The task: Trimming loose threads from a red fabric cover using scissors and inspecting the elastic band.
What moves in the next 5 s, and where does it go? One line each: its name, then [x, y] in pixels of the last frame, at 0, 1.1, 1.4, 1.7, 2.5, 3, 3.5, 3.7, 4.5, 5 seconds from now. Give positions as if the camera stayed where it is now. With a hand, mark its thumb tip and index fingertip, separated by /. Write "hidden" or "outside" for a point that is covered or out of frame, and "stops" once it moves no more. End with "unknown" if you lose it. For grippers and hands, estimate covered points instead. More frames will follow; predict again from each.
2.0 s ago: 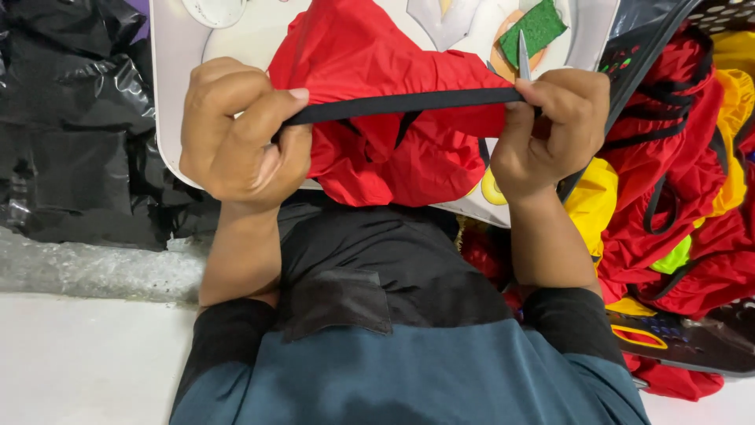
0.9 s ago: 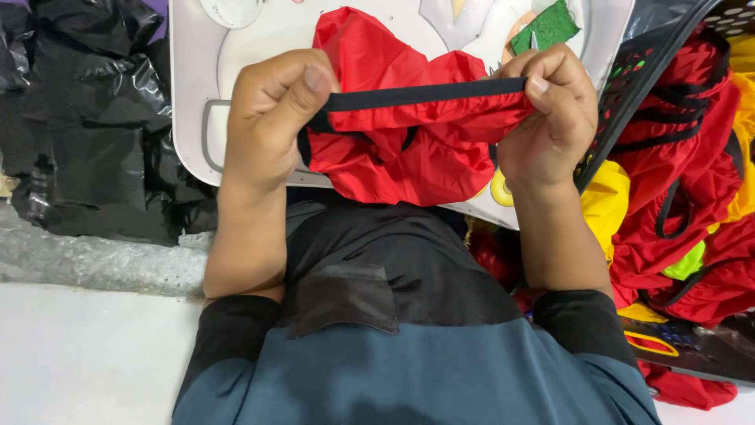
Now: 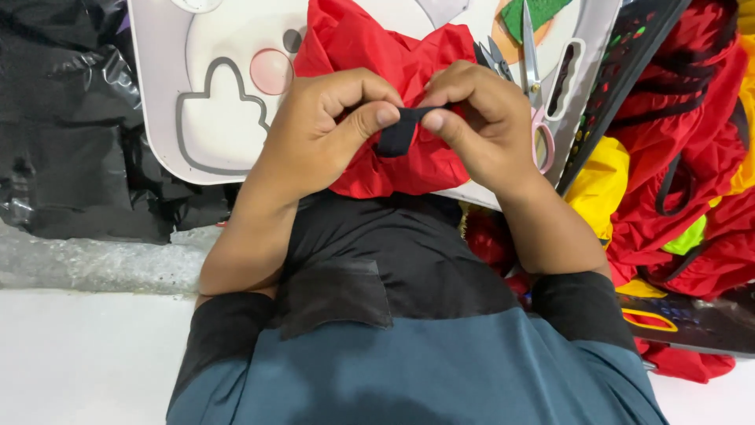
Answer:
red fabric cover with black elastic trim: [395, 83] [371, 95] [345, 105] [339, 112] [399, 75] [401, 63] [402, 59] [402, 57] [403, 58] [400, 71]
pink-handled scissors: [534, 94] [534, 94] [531, 82] [538, 104] [504, 151] [490, 155] [496, 153] [497, 153] [496, 153] [573, 110]
left hand: [398, 109]/[399, 119] [318, 63]/[331, 55] [303, 67]/[317, 59] [325, 73]/[328, 61] [419, 97]/[411, 90] [438, 117]/[434, 104] [438, 120]/[437, 103] [439, 122]/[439, 102] [438, 121]/[432, 107] [411, 101]/[406, 93]
right hand: [426, 114]/[424, 109] [535, 122]/[549, 151] [520, 151]/[541, 146] [532, 155]/[534, 150] [488, 233]/[514, 187] [476, 226]/[513, 184] [477, 207]/[520, 186] [480, 201]/[520, 186] [477, 200]/[513, 183] [540, 160]/[556, 145]

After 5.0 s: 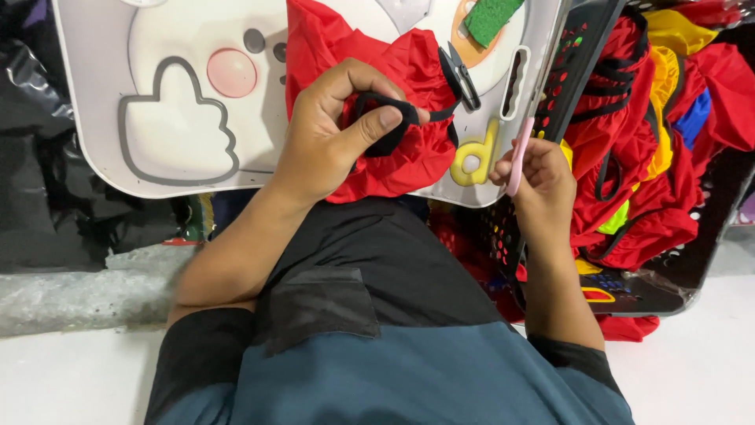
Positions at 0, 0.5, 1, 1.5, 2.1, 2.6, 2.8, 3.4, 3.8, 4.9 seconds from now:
red fabric cover with black elastic trim: [389, 83] [369, 95] [350, 108] [305, 114] [315, 95] [334, 104] [336, 103] [345, 90] stops
pink-handled scissors: [530, 116] [496, 113] [500, 113] [492, 113] stops
left hand: [401, 111]/[394, 104] [381, 110]/[353, 86] [319, 82]/[326, 70] [267, 82]/[274, 69] [365, 151]/[363, 160] [342, 159]/[337, 180] [339, 154]/[334, 175] [368, 126]/[381, 147] [341, 122]/[376, 145] [408, 180]/[384, 148]
right hand: [502, 161]/[515, 147] [472, 159]/[487, 156] [476, 158]/[505, 165] [481, 155]/[501, 148] [382, 162]/[406, 155] [408, 149]/[418, 149] [409, 150]/[422, 152] [407, 152]/[422, 150] [408, 142]/[420, 152] [409, 133]/[415, 135]

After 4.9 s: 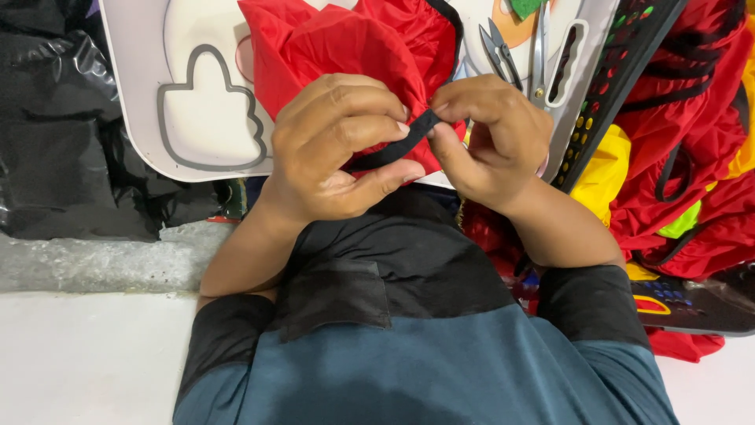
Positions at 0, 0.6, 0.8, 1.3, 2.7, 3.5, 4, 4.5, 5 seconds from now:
red fabric cover with black elastic trim: [368, 61] [369, 60] [371, 60] [367, 72] [385, 64] [382, 66] [369, 61] [369, 80] [365, 80]
left hand: [428, 165]/[402, 130] [428, 138]/[407, 130] [426, 137]/[406, 130] [360, 90]/[363, 123] [379, 93]/[380, 118] [394, 108]/[388, 111] [381, 100]/[390, 92] [357, 88]/[363, 102] [361, 99]/[353, 110]
right hand: [436, 112]/[444, 115] [441, 98]/[438, 111] [440, 104]/[444, 103] [421, 99]/[413, 115] [411, 103]/[410, 112] [449, 66]/[439, 84] [440, 84]/[440, 57] [440, 74]/[438, 79] [438, 78]/[436, 81]

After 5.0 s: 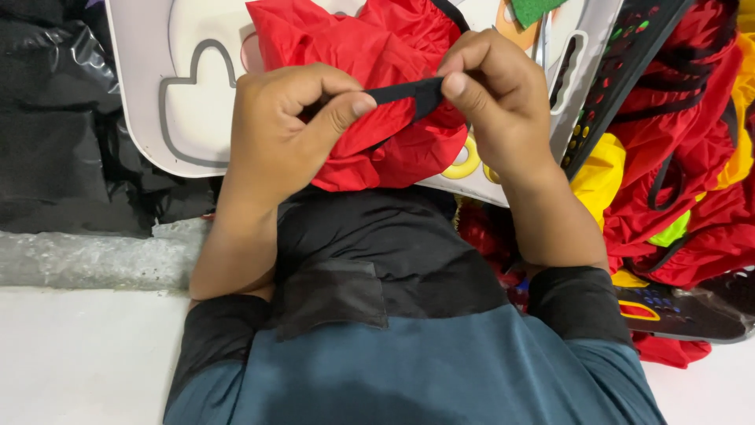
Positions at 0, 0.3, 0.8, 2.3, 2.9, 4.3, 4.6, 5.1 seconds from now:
left hand: [371, 95]/[362, 107] [410, 129]/[390, 106] [208, 98]/[228, 158] [281, 77]/[291, 113] [317, 57]/[336, 80] [337, 62]/[329, 61] [273, 64]/[276, 103] [268, 66]/[274, 99]
right hand: [448, 77]/[445, 80] [407, 115]/[426, 101] [474, 107]/[474, 126] [468, 67]/[463, 78] [413, 109]/[457, 76] [458, 85]/[461, 66] [491, 42]/[485, 60] [508, 34]/[501, 46]

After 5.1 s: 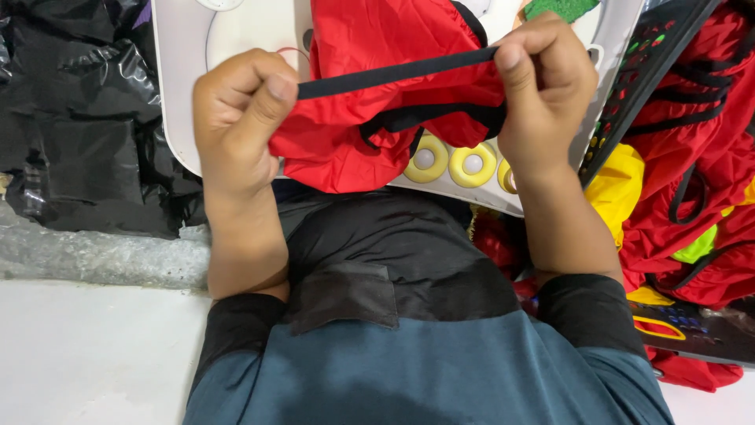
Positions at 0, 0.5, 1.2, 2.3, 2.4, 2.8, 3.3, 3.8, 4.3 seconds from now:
red fabric cover with black elastic trim: [383, 89] [384, 79] [393, 83] [403, 79] [418, 63] [418, 53] [419, 57] [411, 58] [399, 62]
left hand: [286, 76]/[291, 107] [358, 85]/[380, 84] [292, 90]/[305, 108] [324, 100]/[338, 80] [350, 116]/[379, 76] [293, 78]/[314, 52] [299, 94]/[311, 100] [325, 80]/[313, 111] [311, 67]/[334, 64]
right hand: [510, 46]/[505, 58] [420, 109]/[447, 70] [490, 92]/[494, 106] [476, 104]/[477, 81] [490, 95]/[478, 75] [482, 94]/[472, 78] [491, 74]/[499, 80] [514, 62]/[515, 68] [533, 38]/[523, 48]

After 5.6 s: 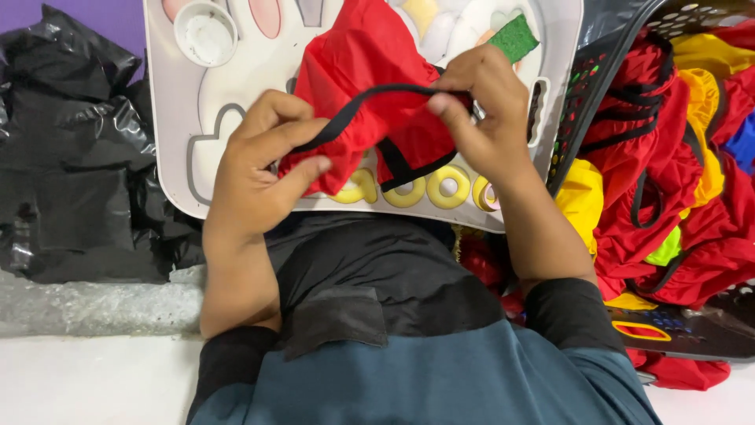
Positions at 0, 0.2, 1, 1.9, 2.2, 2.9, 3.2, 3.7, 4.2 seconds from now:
red fabric cover with black elastic trim: [366, 100] [365, 87] [349, 100] [358, 104] [347, 104] [351, 103] [372, 106] stops
left hand: [329, 155]/[335, 123] [302, 129]/[335, 138] [329, 136]/[319, 127] [242, 144]/[248, 159] [242, 132]/[241, 158] [361, 133]/[358, 150] [366, 132]/[348, 148] [284, 132]/[289, 128] [245, 143]/[271, 142]
right hand: [434, 92]/[437, 91] [403, 113]/[417, 99] [420, 120]/[425, 109] [501, 82]/[474, 44] [499, 90]/[468, 49] [414, 148]/[412, 152] [475, 109]/[493, 118] [495, 102]/[484, 112] [501, 103]/[498, 115]

